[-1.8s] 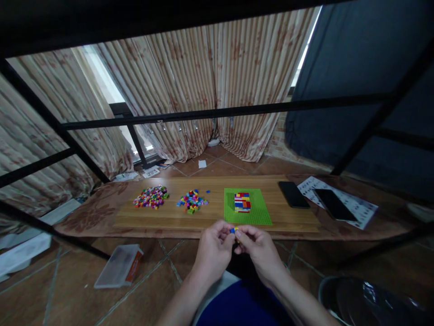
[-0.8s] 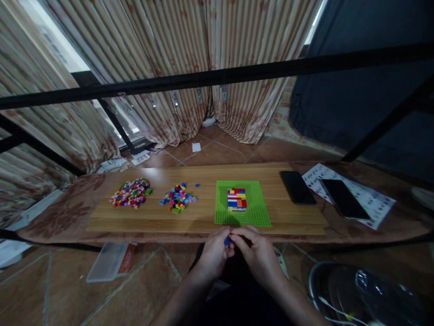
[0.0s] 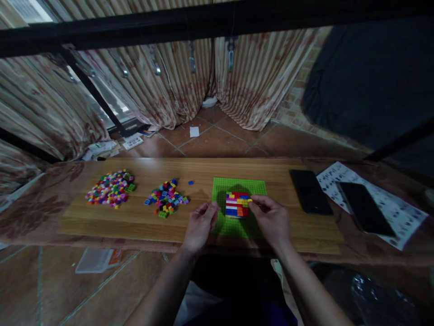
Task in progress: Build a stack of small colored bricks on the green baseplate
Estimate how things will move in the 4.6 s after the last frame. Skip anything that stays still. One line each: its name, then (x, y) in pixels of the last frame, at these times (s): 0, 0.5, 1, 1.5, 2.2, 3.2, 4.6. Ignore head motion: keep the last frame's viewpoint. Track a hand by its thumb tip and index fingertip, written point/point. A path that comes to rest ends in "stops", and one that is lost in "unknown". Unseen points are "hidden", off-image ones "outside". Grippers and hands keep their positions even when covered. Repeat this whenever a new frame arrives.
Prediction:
yellow brick: (250, 201) (246, 202) (245, 203) (245, 203) (244, 203) (244, 201) (238, 222)
left hand: (219, 202)/(220, 211) (217, 204)/(219, 215) (216, 204)/(218, 214) (215, 204)/(218, 214) (223, 206)/(221, 219) (224, 208)/(223, 217) (227, 211)/(236, 221)
right hand: (250, 201)/(250, 198) (244, 202)/(247, 199) (247, 201)/(248, 199) (246, 200)/(248, 197) (244, 200)/(246, 199) (243, 199)/(244, 201) (243, 227)/(237, 220)

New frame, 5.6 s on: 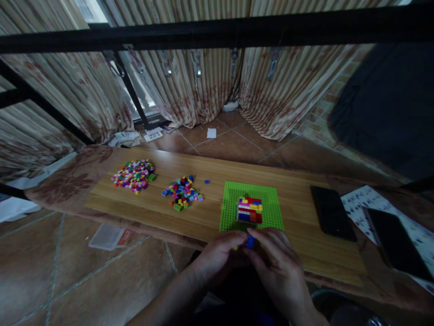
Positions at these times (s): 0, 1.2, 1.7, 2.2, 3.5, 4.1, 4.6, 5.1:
blue brick: (250, 242) (254, 207) hidden hidden (252, 208) stops
yellow brick: (235, 247) hidden hidden hidden (205, 216) hidden hidden (184, 208)
blue brick: hidden hidden hidden hidden hidden hidden (192, 199) (202, 234)
left hand: (247, 234)/(252, 241) (238, 205)/(241, 204) (249, 201)/(246, 193) (252, 202)/(250, 198) (187, 198)/(207, 201) (179, 213)/(184, 203) (188, 209)/(187, 198) (203, 238)/(207, 240)
right hand: (249, 248)/(246, 232) (260, 212)/(256, 209) (258, 206)/(254, 204) (260, 203)/(260, 199) (224, 235)/(221, 230) (194, 198)/(192, 191) (195, 198)/(197, 195) (206, 234)/(201, 234)

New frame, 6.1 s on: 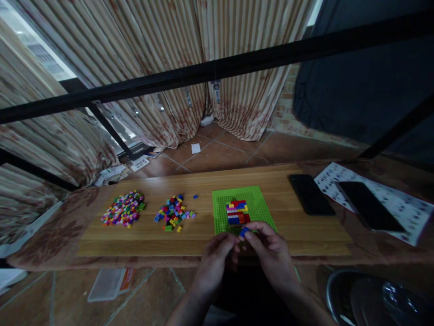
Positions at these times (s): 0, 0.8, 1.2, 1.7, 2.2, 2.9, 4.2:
blue brick: (243, 233) (240, 207) (241, 208) (238, 209) (242, 209) hidden (242, 210)
left hand: (235, 239)/(237, 244) (239, 211)/(243, 215) (238, 210)/(242, 216) (232, 208)/(235, 213) (236, 209)/(232, 212) (237, 209)/(233, 211) (235, 241)/(237, 244)
right hand: (247, 233)/(246, 230) (246, 214)/(241, 213) (244, 215)/(238, 213) (245, 211)/(239, 211) (248, 207)/(246, 202) (242, 205)/(243, 202) (236, 247)/(230, 241)

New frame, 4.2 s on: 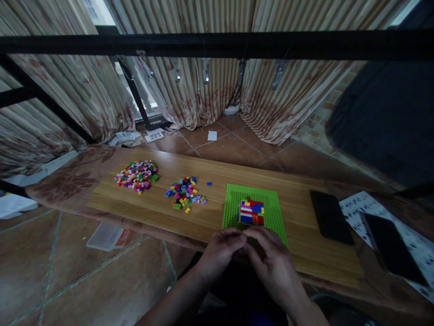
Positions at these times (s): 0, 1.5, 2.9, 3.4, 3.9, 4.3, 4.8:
lime green brick: (178, 206) (178, 206) (174, 208) (173, 208) (172, 208) (237, 209) (246, 208)
left hand: (249, 239)/(248, 242) (250, 207)/(248, 200) (186, 214)/(188, 214) (176, 211)/(177, 204) (179, 209)/(178, 203) (236, 214)/(241, 206) (242, 212)/(249, 205)
right hand: (247, 244)/(242, 237) (262, 208)/(259, 202) unknown

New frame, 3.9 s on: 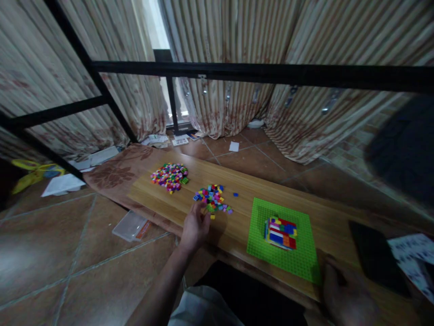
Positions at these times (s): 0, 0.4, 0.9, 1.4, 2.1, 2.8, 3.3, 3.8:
lime green brick: (203, 211) (271, 225) (281, 225) (274, 224) (279, 224) stops
left hand: (210, 214)/(209, 207) (268, 230)/(274, 222) (275, 229)/(283, 223) (273, 229)/(272, 223) (278, 228)/(276, 223) (275, 225)/(277, 219) (278, 223)/(273, 214) (280, 220)/(276, 213)

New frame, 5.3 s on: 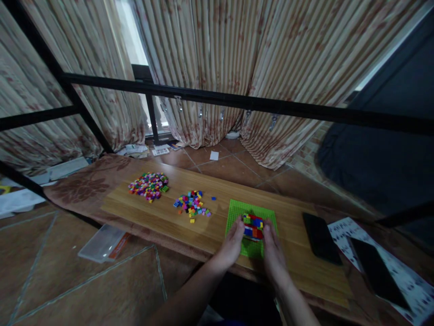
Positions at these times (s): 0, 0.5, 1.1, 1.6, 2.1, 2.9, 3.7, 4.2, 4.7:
left hand: (242, 223)/(244, 217) (250, 222)/(247, 215) (197, 229)/(197, 220) (187, 222)/(190, 217) (174, 214)/(173, 207) (187, 209)/(189, 208) (188, 204)/(190, 208) (183, 202)/(186, 199) (189, 194)/(192, 192)
right hand: (267, 227)/(267, 220) (263, 227)/(262, 220) (217, 228)/(214, 219) (201, 214)/(199, 209) (186, 201)/(184, 202) (200, 203)/(201, 202) (204, 200)/(206, 200) (203, 201)/(202, 202) (198, 195)/(195, 194)

